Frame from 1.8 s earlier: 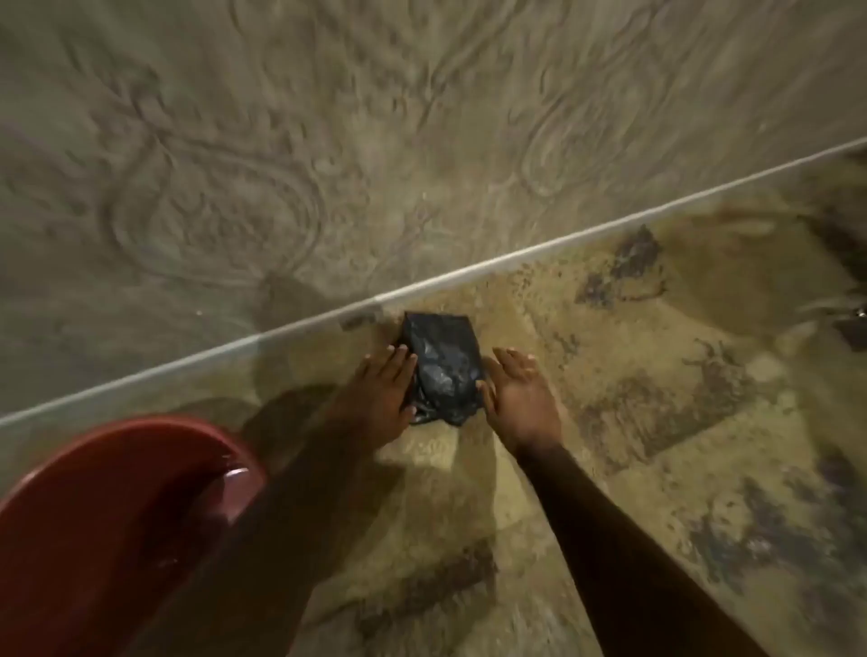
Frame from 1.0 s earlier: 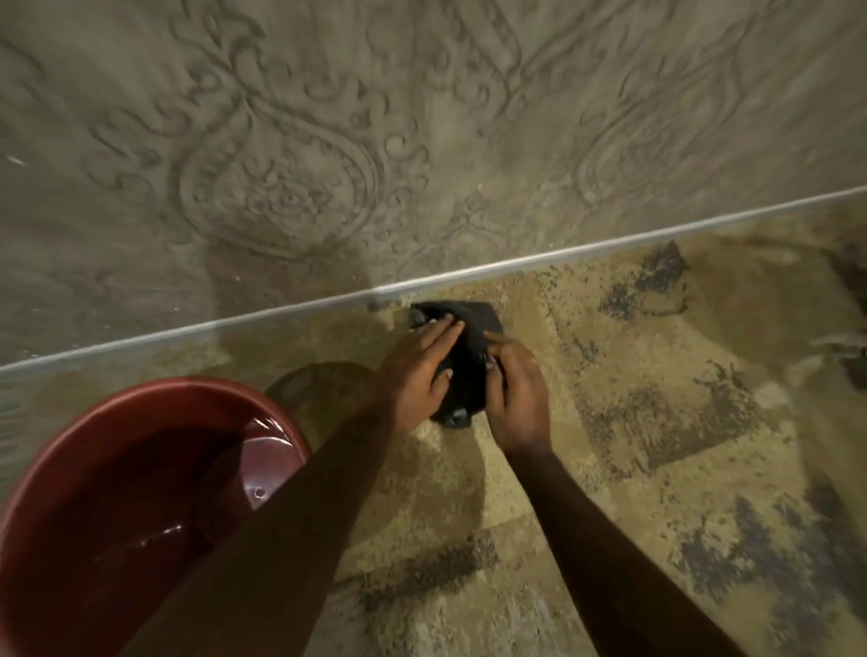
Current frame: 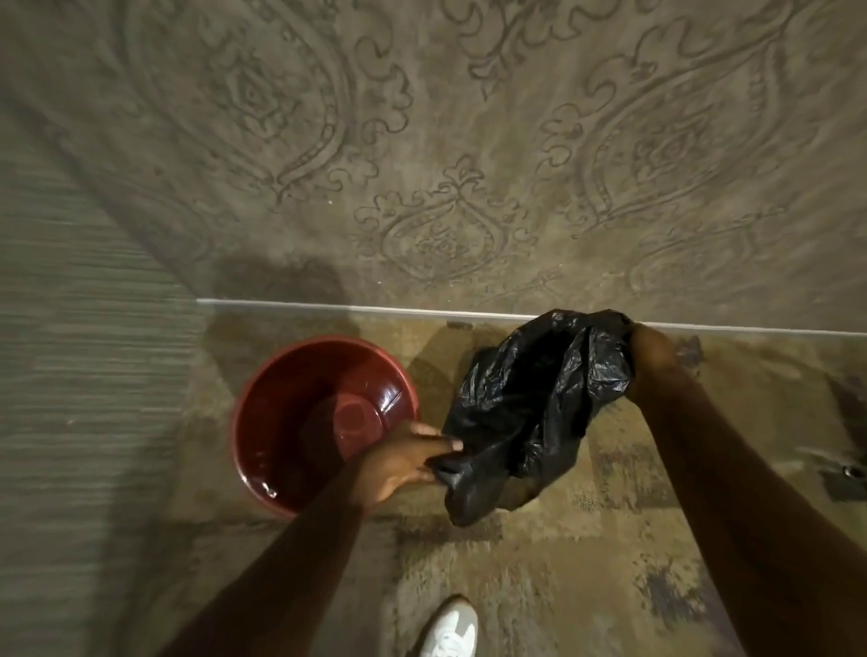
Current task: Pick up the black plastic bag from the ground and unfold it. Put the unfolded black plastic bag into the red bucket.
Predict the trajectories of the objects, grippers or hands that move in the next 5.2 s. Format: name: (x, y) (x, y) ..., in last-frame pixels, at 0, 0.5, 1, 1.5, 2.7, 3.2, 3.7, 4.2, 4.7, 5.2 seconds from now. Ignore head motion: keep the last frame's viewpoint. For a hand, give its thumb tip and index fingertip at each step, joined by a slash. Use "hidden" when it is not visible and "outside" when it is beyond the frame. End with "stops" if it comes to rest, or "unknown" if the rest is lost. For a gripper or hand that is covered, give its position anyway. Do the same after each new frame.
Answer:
black plastic bag: (532, 406) (471, 373) (396, 407) (393, 417) (267, 393) (298, 428) (196, 494) (256, 464) (323, 444) (334, 438)
left hand: (457, 447)/(462, 453) (392, 312)/(387, 340) (372, 328)/(365, 347) (353, 370)/(329, 419) unknown
right hand: (613, 329)/(600, 329) (542, 293)/(539, 286) (458, 365)/(445, 373) (515, 324)/(492, 314) (462, 378)/(446, 402) (460, 415)/(443, 418) (408, 370)/(400, 356) (357, 437)/(362, 419) (442, 371)/(423, 367) (375, 355)/(382, 368)

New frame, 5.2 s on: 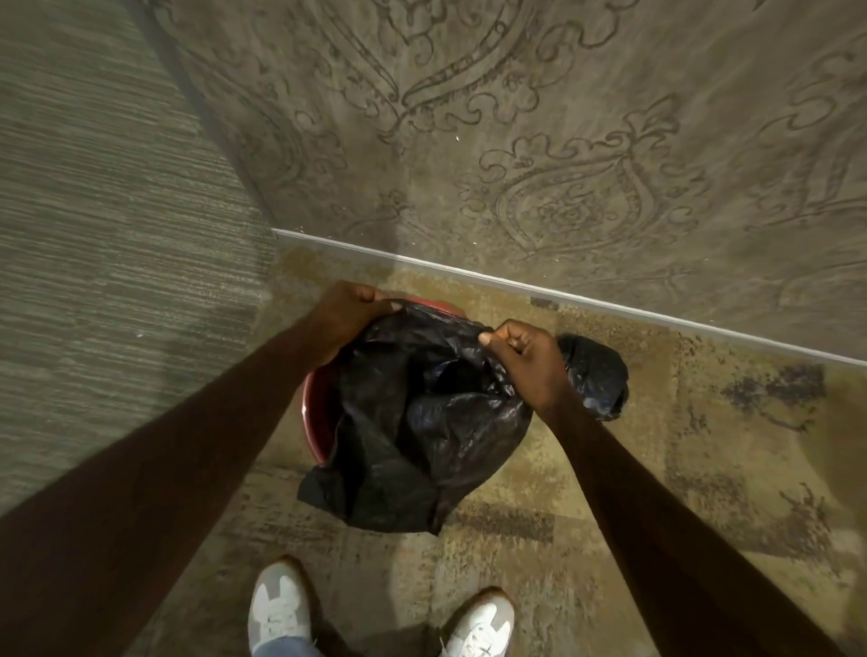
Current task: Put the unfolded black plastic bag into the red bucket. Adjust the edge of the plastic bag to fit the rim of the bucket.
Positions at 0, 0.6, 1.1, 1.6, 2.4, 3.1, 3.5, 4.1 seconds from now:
black plastic bag: (417, 417) (414, 399) (405, 406) (399, 396) (402, 407) (399, 401) stops
left hand: (396, 308)/(389, 321) (386, 268)/(376, 274) (363, 291)/(353, 326) (331, 344)/(336, 413) (324, 440)/(342, 442) (294, 434)/(314, 442) (283, 422)/(299, 429) (250, 364)/(256, 350)
right hand: (483, 336)/(491, 354) (467, 304)/(470, 320) (462, 324)/(460, 332) (485, 426)/(484, 410) (395, 529)/(400, 495) (430, 533)/(430, 502) (513, 450)/(500, 437) (489, 389)/(487, 363)

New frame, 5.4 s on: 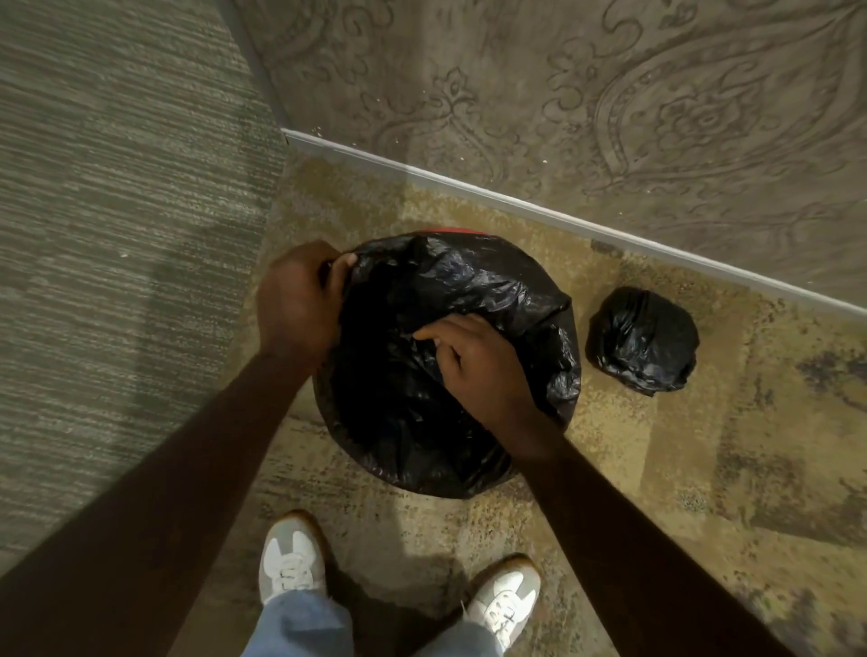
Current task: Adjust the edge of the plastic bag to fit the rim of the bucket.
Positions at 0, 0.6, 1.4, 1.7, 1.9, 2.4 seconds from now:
left hand: (346, 251)/(341, 265) (354, 268)/(354, 293) (366, 274)/(370, 295) (391, 222)/(407, 226) (435, 385)/(443, 344) (383, 312)/(386, 289)
right hand: (447, 338)/(423, 334) (495, 253)/(500, 224) (520, 267)/(510, 275) (507, 286)/(482, 287) (445, 409)/(448, 376) (547, 305)/(549, 266)

